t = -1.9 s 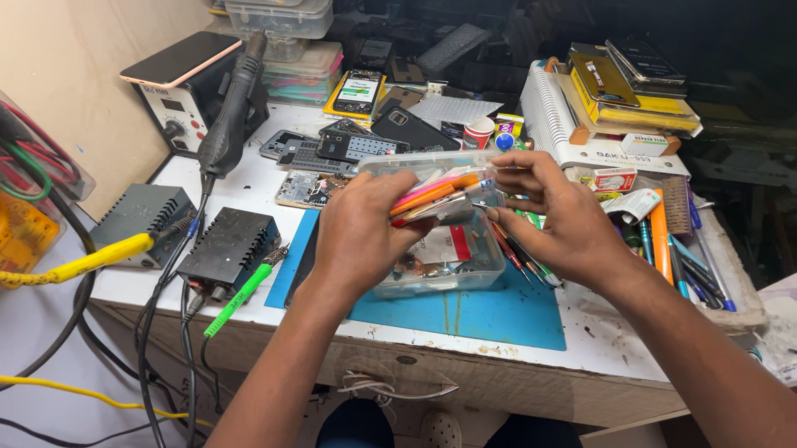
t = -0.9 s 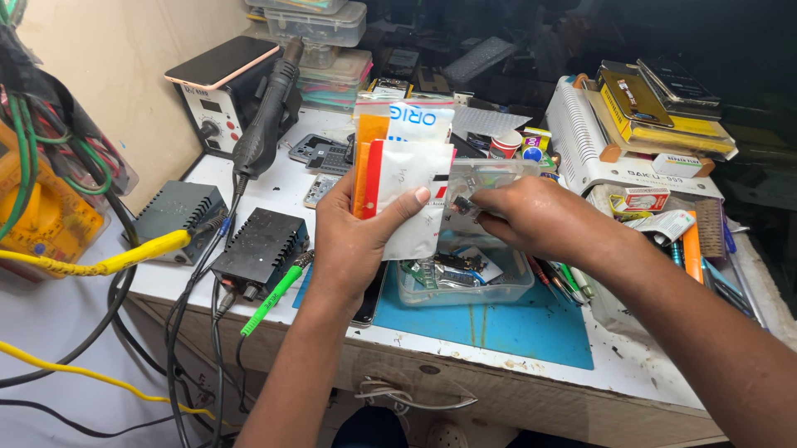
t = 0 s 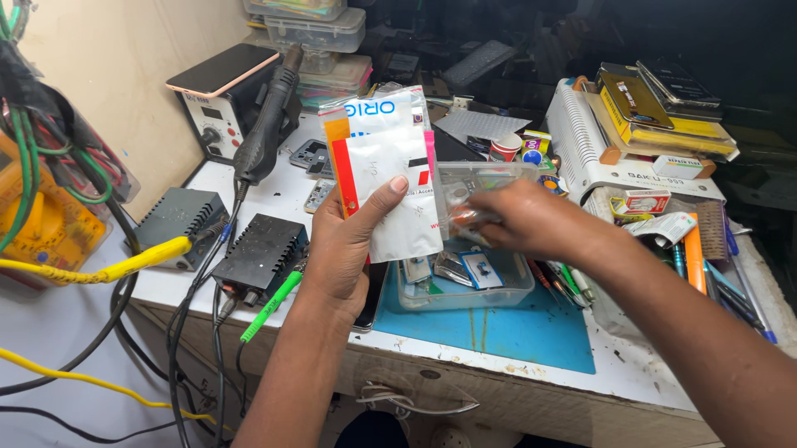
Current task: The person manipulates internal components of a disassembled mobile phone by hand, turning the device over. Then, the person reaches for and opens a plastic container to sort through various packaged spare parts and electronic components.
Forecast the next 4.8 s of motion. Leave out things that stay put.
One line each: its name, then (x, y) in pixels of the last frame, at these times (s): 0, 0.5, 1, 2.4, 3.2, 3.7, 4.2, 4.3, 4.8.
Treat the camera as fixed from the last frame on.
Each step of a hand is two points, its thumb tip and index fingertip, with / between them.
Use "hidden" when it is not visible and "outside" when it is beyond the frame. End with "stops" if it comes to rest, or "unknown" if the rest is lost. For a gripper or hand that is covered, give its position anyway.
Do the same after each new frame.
bunch of spare part packets: (386, 174) (385, 175) (385, 180) (431, 223) (420, 222) (412, 222) (392, 215) (399, 216) (407, 216)
silver packet with red edge: (461, 218) (450, 271) (450, 271) hidden hidden hidden hidden hidden hidden
white packet with red stripe: (390, 197) (390, 197) (392, 201) (452, 230) (497, 230) (492, 228) (461, 265) (472, 273) (467, 276)
yellow parts packet: hidden hidden hidden hidden (443, 276) (437, 274) (418, 257) (425, 260) (466, 233)
blue and white ORIG packet: (380, 117) (381, 116) (380, 121) (435, 196) (415, 206) (407, 205) (383, 195) (390, 192) (406, 212)
translucent orange packet: (336, 147) (340, 145) (340, 152) (413, 213) (389, 214) (381, 214) (352, 203) (360, 202) hidden
left hand: (401, 186)/(396, 171) (403, 188)/(398, 174) (404, 191)/(398, 176) (445, 225)/(433, 206) (440, 233)/(431, 215) (435, 229)/(426, 214) (395, 202)/(401, 198) (401, 203)/(405, 194) (411, 212)/(410, 196)
right hand: (476, 231)/(464, 213) (471, 253)/(464, 221) (534, 248)/(530, 230) (448, 281)/(459, 220) (508, 240)/(486, 234) (516, 229)/(490, 217) (485, 273)/(473, 251) (475, 282)/(466, 260) (478, 250)/(475, 241)

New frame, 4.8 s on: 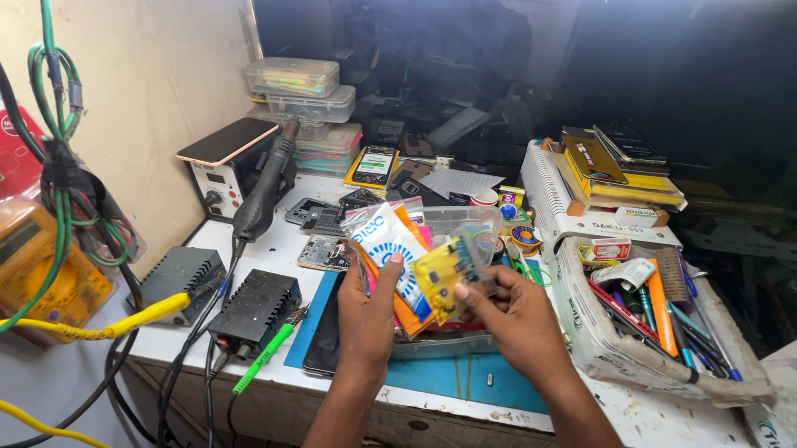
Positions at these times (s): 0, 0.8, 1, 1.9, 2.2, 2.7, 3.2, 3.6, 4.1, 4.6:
bunch of spare part packets: (392, 261) (350, 268) (345, 267) (350, 278) (362, 299) (361, 307) (357, 301) (353, 294) (363, 298) (372, 297)
yellow parts packet: (448, 274) (460, 284) (444, 294) hidden hidden (452, 305) (452, 305) (452, 305) hidden hidden
blue and white ORIG packet: (391, 258) (348, 263) (345, 262) (367, 266) (388, 296) (385, 310) (423, 299) (475, 262) (453, 306) hidden
orange packet: (408, 311) (373, 312) (368, 308) (364, 303) (378, 307) (362, 316) (357, 311) (367, 304) (378, 310) (425, 279)
translucent orange packet: hidden hidden hidden (320, 267) (331, 278) (328, 288) (327, 294) (317, 279) (326, 285) (386, 265)
pink packet: hidden hidden hidden (337, 307) (353, 321) (385, 348) (374, 299) (366, 262) (375, 268) (378, 314)
left hand: (395, 258)/(394, 243) (347, 265)/(344, 258) (343, 260)/(341, 251) (385, 285)/(366, 277) (380, 312)/(379, 297) (346, 320)/(381, 302) (389, 312)/(407, 312) (364, 293)/(387, 295) (384, 300)/(397, 301) (400, 305)/(393, 281)
right hand: (459, 290)/(457, 281) (506, 308)/(482, 287) (493, 316)/(467, 296) (425, 274)/(427, 270) (457, 310)/(461, 297) (441, 354)/(442, 331) (477, 304)/(471, 303) (508, 285)/(504, 269) (456, 331)/(441, 274) (443, 312)/(453, 276)

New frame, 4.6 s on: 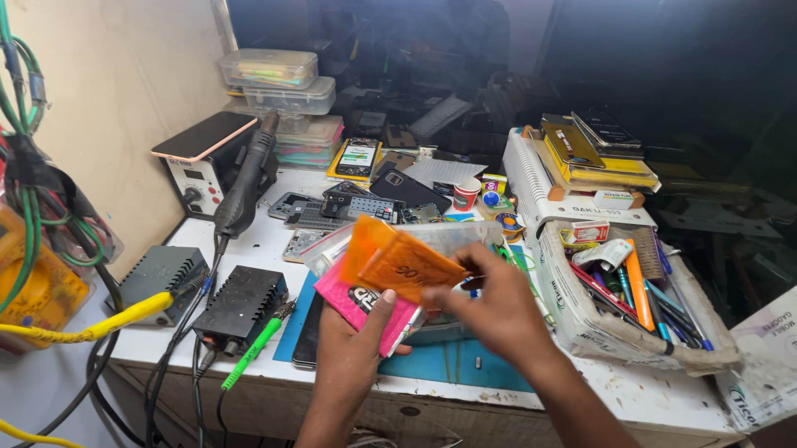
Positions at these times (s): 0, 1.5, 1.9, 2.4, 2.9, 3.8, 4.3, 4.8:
bunch of spare part packets: (361, 286) (347, 285) (363, 311) (414, 243) (404, 243) (378, 238) (313, 252) (387, 238)
orange packet: (413, 268) (454, 290) hidden hidden hidden hidden hidden hidden
translucent orange packet: (374, 253) (431, 248) (438, 285) (480, 290) stops
pink packet: (367, 302) (346, 295) (364, 316) (430, 247) (489, 213) (457, 243) (453, 250) (456, 302)
white and blue SK packet: hidden hidden hidden hidden (431, 240) (409, 223) (342, 232) (434, 233)
small blue-edged RJ sachet: hidden hidden hidden hidden hidden (394, 265) (343, 286) (404, 269)
left hand: (389, 293)/(382, 270) (364, 292)/(363, 279) (381, 312)/(381, 298) (426, 241)/(424, 230) (422, 256)/(416, 236) (410, 251)/(398, 231) (345, 260)/(324, 241) (425, 254)/(420, 242)
right hand: (432, 299)/(441, 264) (490, 250)/(483, 246) (486, 284)/(451, 262) (438, 265)/(436, 228) (475, 230)/(470, 223) (488, 253)/(480, 211) (489, 261)/(465, 242) (459, 261)/(461, 238)

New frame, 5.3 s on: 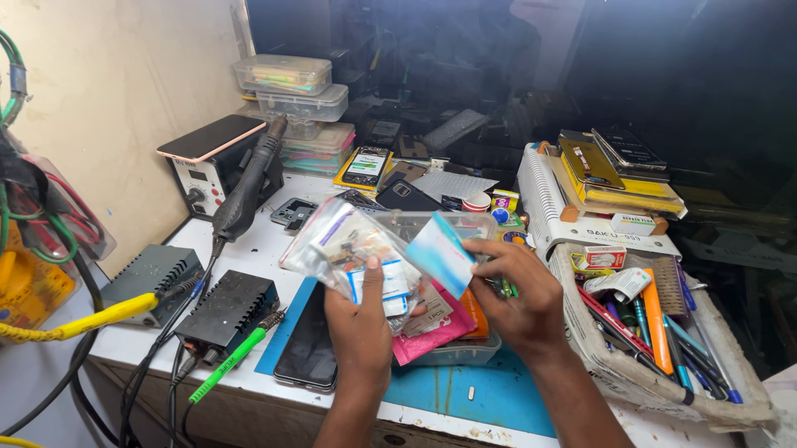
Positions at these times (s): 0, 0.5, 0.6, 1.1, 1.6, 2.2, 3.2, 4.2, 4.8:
bunch of spare part packets: (351, 255) (348, 259) (361, 254) (371, 253) (367, 254) (362, 259) (372, 256) (406, 262) (436, 257)
white and blue SK packet: (441, 254) (435, 288) (458, 301) (459, 304) (461, 307) (461, 307) (461, 307) (461, 307) hidden
small blue-edged sachet: (389, 305) (390, 305) (396, 308) (412, 307) (417, 294) (430, 409) stops
small blue-edged RJ sachet: (377, 280) (375, 283) (387, 282) (412, 280) (447, 251) hidden hidden hidden hidden
left hand: (371, 261)/(378, 254) (365, 264)/(356, 251) (387, 264)/(371, 247) (385, 259)/(408, 252) (375, 258)/(397, 255) (374, 260)/(400, 258) (386, 266)/(394, 253) (402, 268)/(398, 242) (395, 267)/(401, 247)
right hand: (468, 273)/(481, 267) (453, 310)/(448, 300) (448, 294)/(449, 273) (421, 309)/(429, 275) (467, 262)/(468, 258) (448, 275)/(454, 256) (469, 270)/(461, 248) (494, 247)/(481, 238) (495, 246)/(487, 240)

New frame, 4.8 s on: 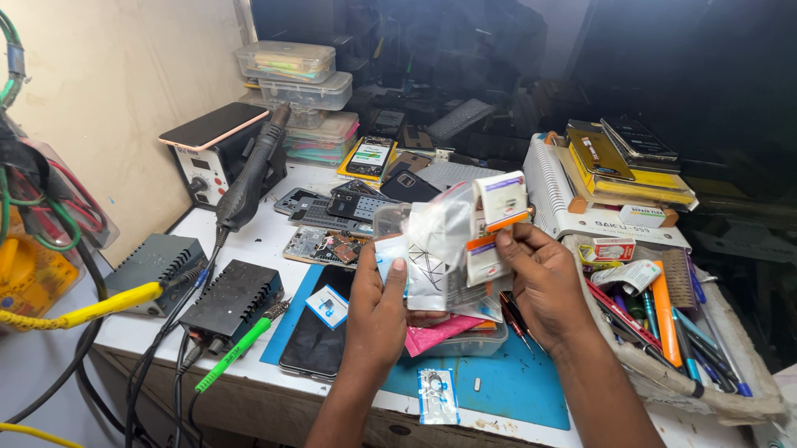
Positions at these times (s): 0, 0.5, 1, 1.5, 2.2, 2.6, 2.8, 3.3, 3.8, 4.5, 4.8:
bunch of spare part packets: (442, 249) (438, 258) (495, 240) (449, 272) (483, 231) (486, 231) (512, 224) (467, 258) (486, 255) (498, 232) (494, 233)
left hand: (401, 258)/(407, 238) (417, 271)/(408, 241) (339, 264)/(375, 226) (428, 284)/(400, 238) (444, 340)/(436, 339) (459, 355)/(456, 355) (436, 337)/(436, 324) (422, 299)/(431, 278) (408, 315)/(414, 309) (389, 303)/(395, 281) (392, 318)/(403, 271)
right hand: (503, 238)/(494, 232) (480, 258)/(470, 244) (508, 251)/(500, 236) (477, 284)/(468, 271) (505, 244)/(494, 232) (507, 244)/(496, 233) (525, 240)/(505, 223) (499, 263)/(478, 252) (507, 263)/(492, 254) (520, 238)/(504, 220) (517, 239)/(501, 222)

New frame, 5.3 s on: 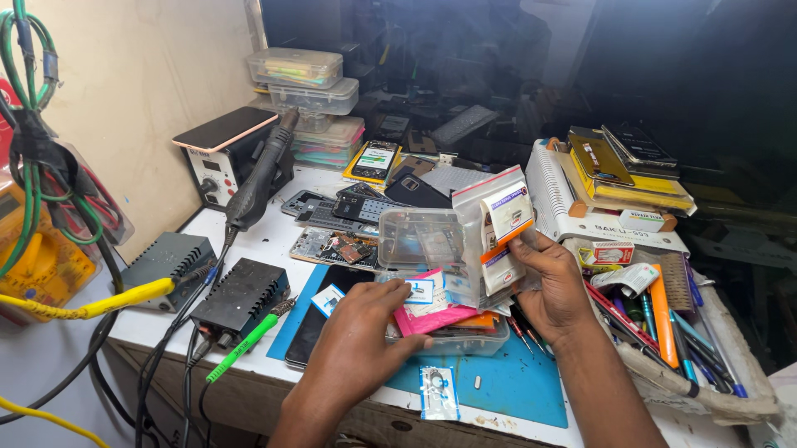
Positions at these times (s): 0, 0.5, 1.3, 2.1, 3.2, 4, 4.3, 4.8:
bunch of spare part packets: (493, 236) (482, 244) (431, 295) (456, 304) (464, 288) (455, 296) (445, 299) (433, 308)
small blue-edged sachet: (438, 392) (438, 392) (438, 392) (438, 392) (423, 284) (424, 291) (417, 295) (415, 300)
small blue and white square sachet: (329, 300) (336, 307) (344, 315) (443, 269) (441, 277) (435, 281) (427, 282) (431, 293)
left hand: (426, 345)/(404, 287) (356, 292)/(361, 270) (339, 323)/(333, 297) (439, 294)/(442, 279) (465, 332)/(433, 284) (444, 329)/(431, 290) (443, 341)/(422, 295) (403, 366)/(399, 350)
right hand: (517, 239)/(500, 224) (499, 249)/(503, 221) (450, 291)/(442, 280) (455, 287)/(450, 269) (518, 232)/(513, 217) (502, 294)/(502, 281) (506, 235)/(502, 216) (489, 375)/(475, 325)

